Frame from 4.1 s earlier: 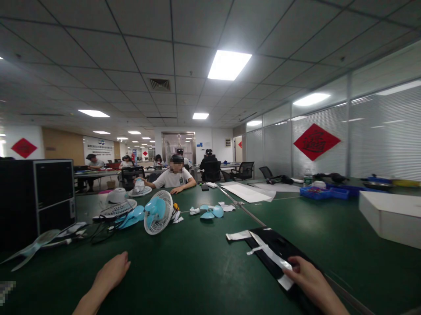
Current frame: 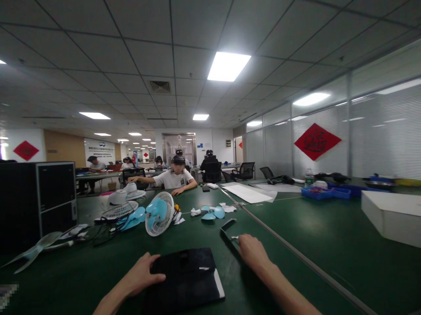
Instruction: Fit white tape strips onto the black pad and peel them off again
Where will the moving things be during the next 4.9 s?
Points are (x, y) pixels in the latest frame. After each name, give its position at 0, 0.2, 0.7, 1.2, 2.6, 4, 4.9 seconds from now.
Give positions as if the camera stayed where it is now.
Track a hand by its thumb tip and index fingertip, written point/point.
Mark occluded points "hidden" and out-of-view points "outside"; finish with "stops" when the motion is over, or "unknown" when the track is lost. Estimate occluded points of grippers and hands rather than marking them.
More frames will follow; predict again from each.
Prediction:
white E-shaped tape strip: (234, 244) (239, 223) (207, 225) (185, 265) (182, 283) stops
left hand: (165, 275)/(160, 255) (164, 276)/(160, 255) (153, 238)/(156, 236) (171, 265)/(165, 276) (170, 286)/(157, 291) (164, 289)/(178, 289) (161, 292)/(169, 290)
right hand: (244, 245)/(241, 247) (250, 232)/(248, 236) (232, 236)/(231, 238) (213, 265)/(210, 264) (211, 275)/(208, 273) outside/(182, 308) (205, 280)/(199, 280)

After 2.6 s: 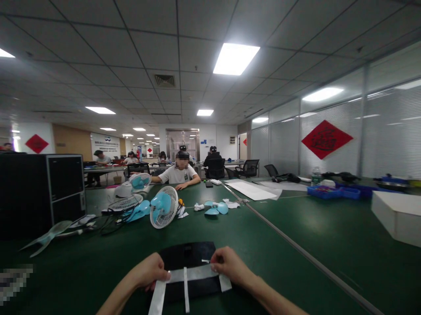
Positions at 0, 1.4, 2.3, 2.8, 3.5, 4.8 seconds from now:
black pad: (188, 272) (188, 272) (188, 272) (188, 272) (186, 273) (270, 242)
white E-shaped tape strip: (186, 274) (185, 274) (185, 274) (185, 273) (185, 274) (264, 237)
left hand: (174, 277)/(161, 280) (169, 278)/(181, 280) (166, 281)/(173, 279) (161, 281)/(154, 275) (143, 264)/(144, 262) (134, 253)/(133, 254)
right hand: (214, 268)/(211, 266) (191, 306)/(185, 297) (208, 272)/(202, 272) (215, 273)/(209, 271) (204, 254)/(199, 247) (275, 228)/(275, 231)

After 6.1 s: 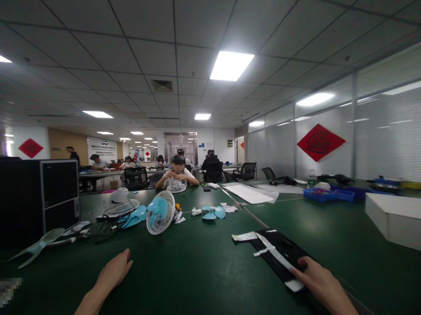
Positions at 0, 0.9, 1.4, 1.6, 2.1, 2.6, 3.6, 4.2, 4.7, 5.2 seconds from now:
black pad: (282, 255) (282, 255) (282, 255) (279, 256) (275, 239) (207, 269) (186, 277) stops
white E-shaped tape strip: (271, 249) (244, 244) (234, 254) (234, 254) (234, 254) (234, 254) (234, 254) (237, 254) (221, 223) (180, 252)
left hand: (130, 262)/(130, 261) (130, 261)/(130, 260) (130, 262)/(130, 260) (130, 262)/(130, 260) (131, 262)/(131, 260) (131, 262)/(131, 260) (167, 274)/(165, 254) (170, 271)/(167, 252) (164, 247)/(164, 241) (170, 248)/(171, 263)
right hand: (294, 265)/(297, 264) (257, 249)/(252, 250) (261, 253)/(262, 254) (283, 239)/(284, 240) (287, 228)/(288, 231) (209, 243)/(207, 240) (224, 255)/(221, 247) (261, 268)/(257, 275) (245, 235)/(242, 237) (215, 246)/(213, 247)

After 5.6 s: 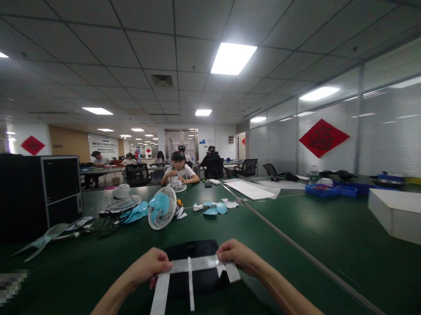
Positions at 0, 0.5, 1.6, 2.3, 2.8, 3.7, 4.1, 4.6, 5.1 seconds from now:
white E-shaped tape strip: (190, 264) (190, 275) stops
left hand: (176, 263)/(168, 272) (177, 275)/(166, 281) (174, 276)/(167, 282) (175, 278)/(188, 280) (176, 278)/(190, 282) (170, 277)/(179, 277) (165, 280)/(163, 276) (164, 281)/(158, 276) (159, 281)/(156, 277)
right hand: (220, 258)/(217, 259) (219, 265)/(215, 267) (220, 267)/(216, 267) (219, 268)/(214, 266) (198, 293)/(191, 290) (205, 271)/(198, 274) (220, 276)/(216, 273) (225, 274)/(220, 273) (227, 265)/(221, 266)

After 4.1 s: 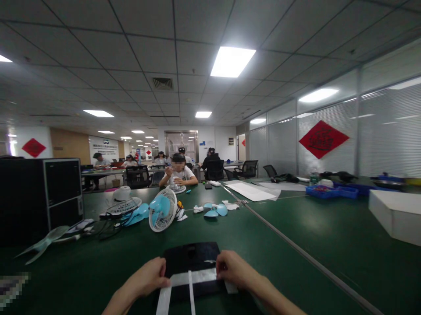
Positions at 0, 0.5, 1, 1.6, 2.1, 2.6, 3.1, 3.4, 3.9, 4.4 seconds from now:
black pad: (192, 272) (192, 272) (192, 272) (191, 277) (205, 261) (278, 250) (286, 254) stops
white E-shaped tape strip: (190, 277) (190, 277) (190, 277) (190, 277) (199, 257) (270, 244) stops
left hand: (167, 282)/(164, 278) (165, 283)/(159, 278) (160, 283)/(157, 279) (130, 258)/(129, 262) (131, 257)/(130, 262) stops
right hand: (221, 278)/(217, 275) (226, 276)/(220, 275) (228, 267)/(222, 268) (195, 253)/(189, 248) (210, 239)/(209, 237) (285, 236)/(284, 238) (287, 238)/(292, 243) (296, 261)/(303, 268) (295, 269)/(296, 265) (294, 263)/(288, 257)

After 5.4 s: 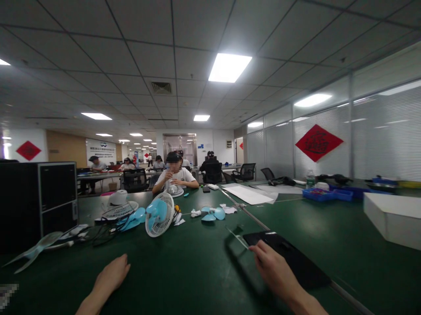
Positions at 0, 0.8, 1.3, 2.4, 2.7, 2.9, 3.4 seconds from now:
black pad: (285, 257) (280, 254) (225, 253) (183, 282) stops
white E-shaped tape strip: (245, 244) (234, 256) (234, 256) (234, 256) (234, 256) (235, 257) (239, 248)
left hand: (127, 265)/(127, 267) (127, 264)/(128, 268) (128, 265)/(128, 268) (166, 280)/(165, 257) stops
right hand: (257, 256)/(249, 255) (290, 240)/(292, 246) (231, 232)/(229, 232) (203, 257)/(199, 248) (239, 271)/(239, 260) (249, 283)/(248, 274) (258, 258)/(255, 263)

